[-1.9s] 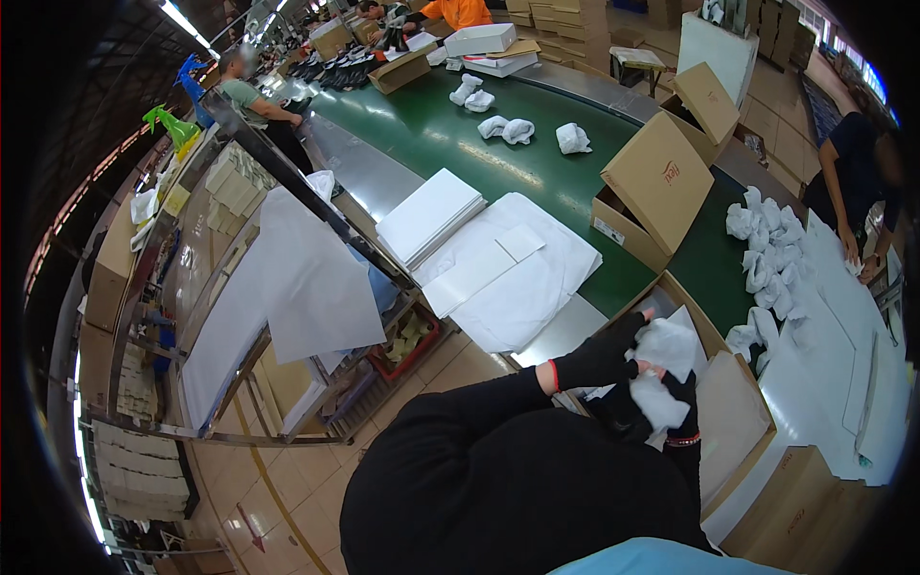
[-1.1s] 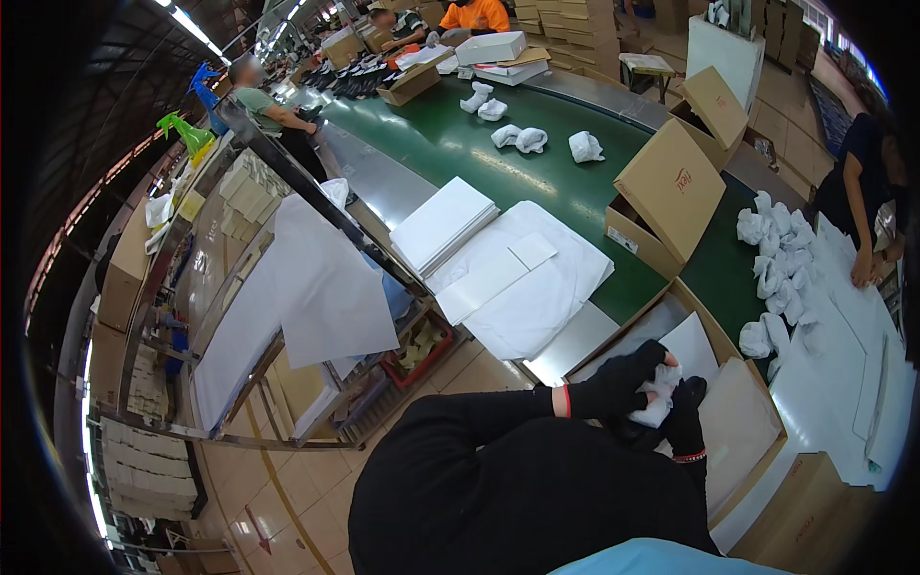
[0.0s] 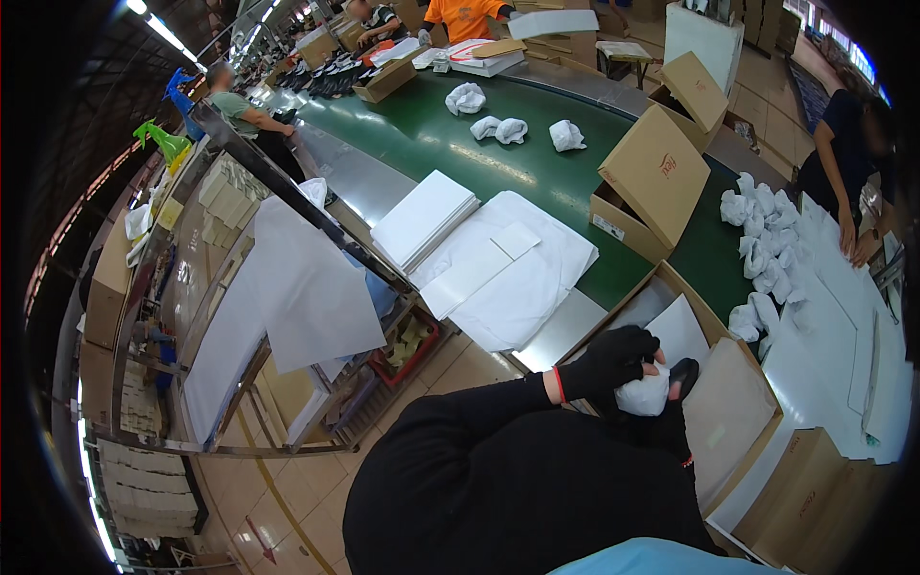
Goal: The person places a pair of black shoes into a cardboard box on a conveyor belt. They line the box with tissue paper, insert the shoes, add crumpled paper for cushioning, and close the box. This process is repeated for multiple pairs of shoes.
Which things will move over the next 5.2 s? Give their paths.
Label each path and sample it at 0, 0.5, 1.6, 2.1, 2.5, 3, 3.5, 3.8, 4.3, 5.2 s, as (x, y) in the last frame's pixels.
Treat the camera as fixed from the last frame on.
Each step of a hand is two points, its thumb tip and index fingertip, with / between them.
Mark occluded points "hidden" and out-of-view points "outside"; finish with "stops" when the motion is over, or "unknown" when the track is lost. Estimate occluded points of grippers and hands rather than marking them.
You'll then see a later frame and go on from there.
brown flexi shoe box: (687, 368) (687, 368) (682, 374) (663, 369) (673, 325) (672, 346) (700, 367) (687, 360) (691, 407) hidden
crumpled white paper wad: (644, 391) (662, 389) (709, 357) (709, 357) hidden hidden hidden hidden hidden hidden
translucent tissue paper sheet: (727, 410) (727, 410) (727, 410) (697, 418) (672, 289) (679, 290) (679, 290) hidden hidden hidden
left hand: (650, 375)/(659, 358) (666, 389)/(681, 371) (652, 327)/(672, 303) (585, 344)/(605, 331) (604, 329)/(639, 302) (575, 361)/(600, 351) (689, 295)/(693, 276) (671, 278)/(670, 294) (637, 342)/(638, 321) (612, 322)/(618, 302)
right hand: (654, 374)/(641, 361) (682, 387)/(665, 374) (673, 492)/(681, 506) (677, 491)/(674, 506) (609, 351)/(607, 343) (647, 424)/(652, 427) (710, 520)/(712, 518) (634, 497)/(658, 473) (641, 506)/(642, 489) outside

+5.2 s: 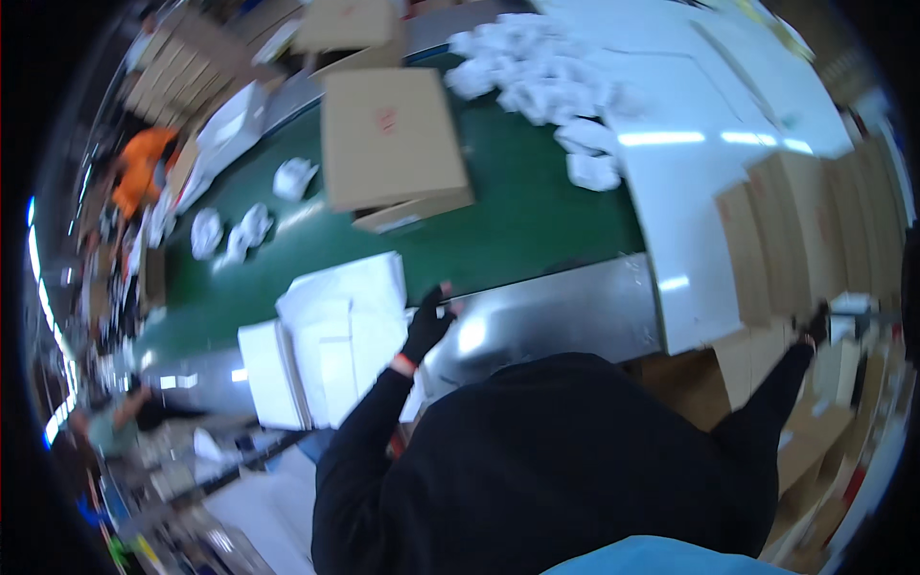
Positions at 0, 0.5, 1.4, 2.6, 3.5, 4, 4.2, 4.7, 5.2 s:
brown flexi shoe box: (394, 147) (390, 133) (601, 348) (592, 322) (578, 303) (567, 319) (574, 315) (582, 331) (550, 345)
brown flexi shoe box: (349, 32) (349, 32) (349, 32) (331, 35) (274, 204) (291, 201) stops
black ankle boot: hidden hidden (522, 312) (522, 312) (522, 312) (501, 297) (504, 288) (383, 399) (303, 404)
black ankle boot: hidden hidden (574, 298) (574, 298) (574, 298) (554, 281) (552, 278) (391, 352) (335, 391)
left hand: (454, 306)/(439, 280) (386, 208)/(392, 181) (500, 354)/(492, 343) (330, 70)/(326, 59) (259, 292)/(256, 281) (581, 364)/(555, 300) (555, 329)/(538, 278) (361, 423)/(327, 377) (330, 433)/(310, 420)
right hand: (798, 308)/(811, 307) (669, 276)/(696, 266) (702, 358)/(718, 332) (579, 394)/(592, 375) (573, 385)/(564, 375) (514, 363)/(510, 350) (517, 369)/(509, 356) (568, 368)/(549, 348) (578, 360)/(563, 330)

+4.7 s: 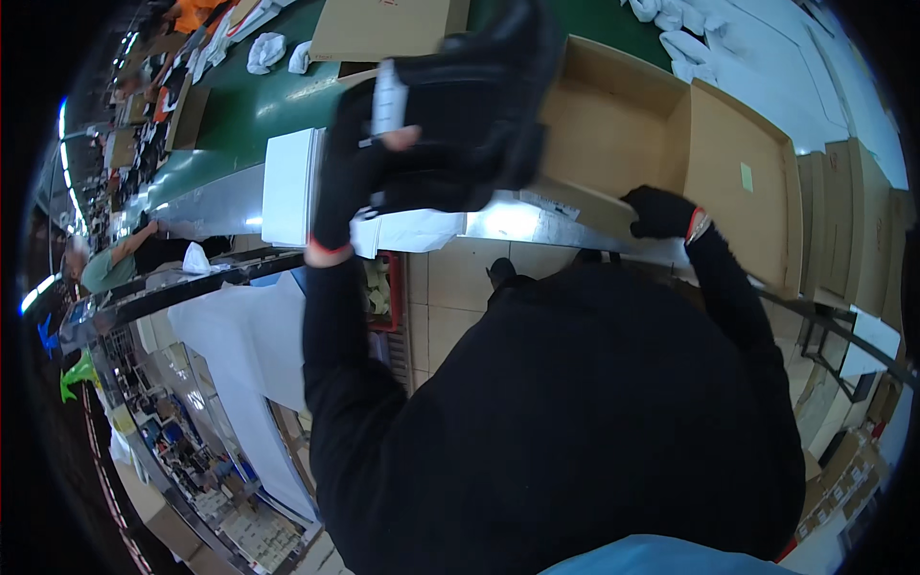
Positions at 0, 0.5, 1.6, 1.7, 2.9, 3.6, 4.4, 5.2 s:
brown flexi shoe box: (661, 161) (623, 158) (386, 332) (386, 332) (386, 332) (386, 332) (386, 332) (645, 130)
black ankle boot: (438, 158) (352, 185) stops
black ankle boot: (467, 101) (391, 174) (395, 163) stops
translucent tissue paper sheet: (252, 345) (252, 345) (245, 317) (298, 280) (624, 162) (652, 146) (647, 162) (638, 170)
left hand: (410, 133)/(396, 93) (366, 215)/(353, 196) (297, 279)/(305, 248) (361, 283)/(370, 239) (368, 73)/(364, 48) (492, 146)/(494, 132) (542, 178)/(533, 154) (538, 212)/(529, 195)
right hand: (633, 230)/(619, 205) (647, 215)/(639, 185) (438, 252)/(433, 218) (442, 233)/(437, 206) (872, 242)/(868, 233) (835, 191)/(840, 182) (590, 75)/(595, 56) (624, 165)/(621, 123)

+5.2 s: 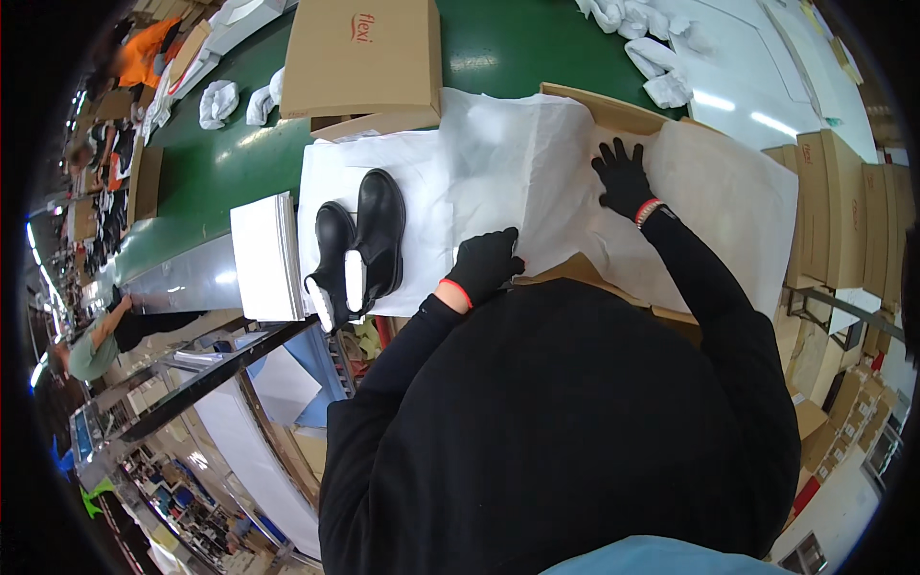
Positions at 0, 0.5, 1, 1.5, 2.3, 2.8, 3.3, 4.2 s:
brown flexi shoe box: (640, 194) (634, 200) (624, 185) (624, 185) (642, 207) (640, 207) (641, 215) (641, 215)
black ankle boot: (331, 263) (331, 263) (331, 263) (255, 298) (601, 209) (576, 167) (613, 148) (613, 148)
translucent tissue paper sheet: (618, 201) (609, 201) (595, 189) (606, 201) (643, 211) stops
crumpled white paper wad: hidden hidden hidden hidden (671, 95) (671, 95) (680, 87) (619, 252)
left hand: (524, 265)/(512, 246) (526, 266)/(518, 246) (345, 327)/(311, 303) (200, 297)/(210, 293) (528, 252)/(520, 208) (526, 248)/(524, 207) (655, 89)/(662, 73) (604, 258)/(624, 225)
right hand: (601, 195)/(595, 151) (543, 85)/(546, 80) (601, 239)/(597, 171) (582, 207)/(589, 155) (622, 187)/(607, 190) (591, 160)/(565, 165) (654, 277)/(648, 257) (630, 258)/(630, 226)

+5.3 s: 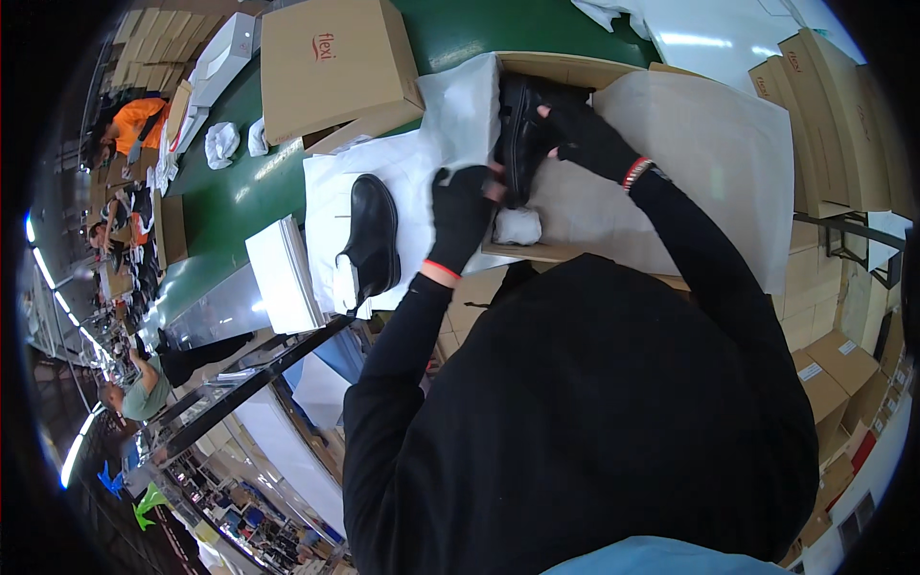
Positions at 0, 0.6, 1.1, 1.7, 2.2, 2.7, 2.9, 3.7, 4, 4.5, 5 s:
black ankle boot: (369, 241) (369, 241) (369, 241) (369, 241) (369, 241) (369, 241) (369, 241) (369, 241) (377, 238) (575, 188) (598, 184)
translucent tissue paper sheet: (611, 180) (632, 174) (633, 164) (603, 182) (555, 186) (583, 177) (583, 177) (700, 177) (690, 171) (681, 175) (671, 180)
white rectangular paper sheet: (280, 276) (280, 276) (280, 276) (289, 278) (269, 282) (238, 232) (445, 141) (583, 105) stops
left hand: (492, 194)/(481, 173) (588, 258)/(595, 214) (500, 246)/(503, 243) (292, 286)/(265, 291) (262, 299)/(252, 305) (251, 273)/(251, 254) (421, 193)/(395, 161) (410, 192)/(378, 156) (379, 247)/(358, 231) (560, 166)/(563, 141) (585, 168)/(585, 142)
right hand: (556, 151)/(542, 109) (527, 200)/(481, 141) (624, 187)/(598, 118) (527, 206)/(499, 155) (484, 216)/(457, 173) (558, 189)/(548, 140) (628, 185)/(636, 136) (732, 203)/(774, 192) (727, 208)/(748, 199) (714, 207)/(732, 200) (707, 207)/(724, 198)

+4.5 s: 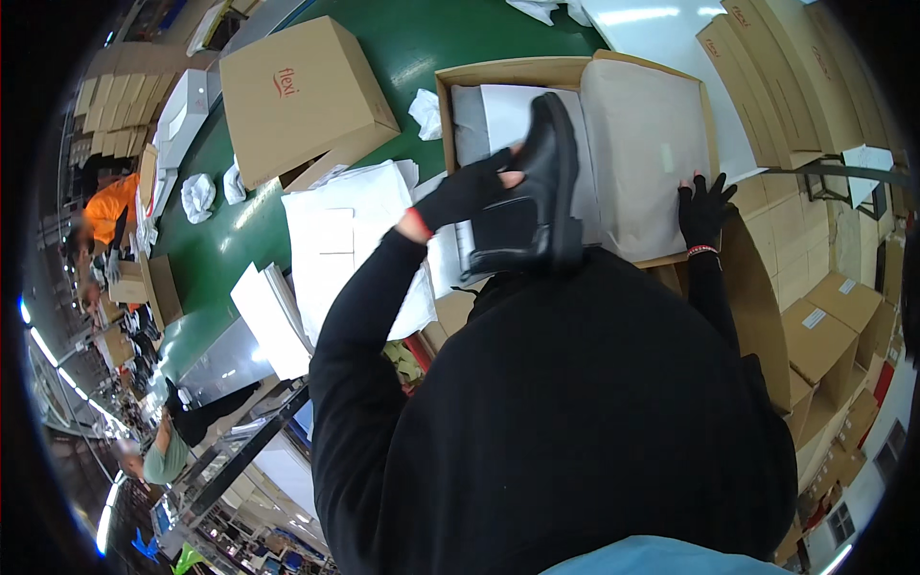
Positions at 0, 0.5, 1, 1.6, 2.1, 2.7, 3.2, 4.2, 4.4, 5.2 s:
brown flexi shoe box: (578, 161) (578, 161) (578, 161) (578, 161) (578, 161) (578, 161) (578, 161) (582, 162) (583, 161) (643, 155)
black ankle boot: (535, 194) (561, 184) (564, 194) (562, 197) (563, 192) (563, 192) (563, 192) hidden hidden hidden
translucent tissue paper sheet: (644, 158) (636, 165) (650, 164) (649, 159) (649, 159) (635, 167) (640, 168) (526, 165) (532, 171) (591, 177)
crumpled white paper wad: (427, 114) (427, 114) (430, 112) (508, 145) (555, 102) (569, 92) (564, 91) hidden hidden hidden
left hand: (515, 176)/(516, 149) (544, 171)/(541, 144) (430, 124)/(427, 103) (498, 178)/(482, 143) (549, 126)/(546, 93) (551, 109)/(546, 83) (453, 180)/(440, 152) (482, 254)/(487, 252) (488, 258)/(493, 255) (441, 163)/(471, 156)
right hand: (684, 183)/(701, 172) (676, 185)/(692, 172) (678, 187)/(709, 168) (548, 218)/(583, 124) (655, 192)/(692, 160) (676, 211)/(690, 211) (668, 178)/(669, 173) (475, 152)/(469, 118) (467, 140)/(461, 106) (766, 193)/(787, 154)

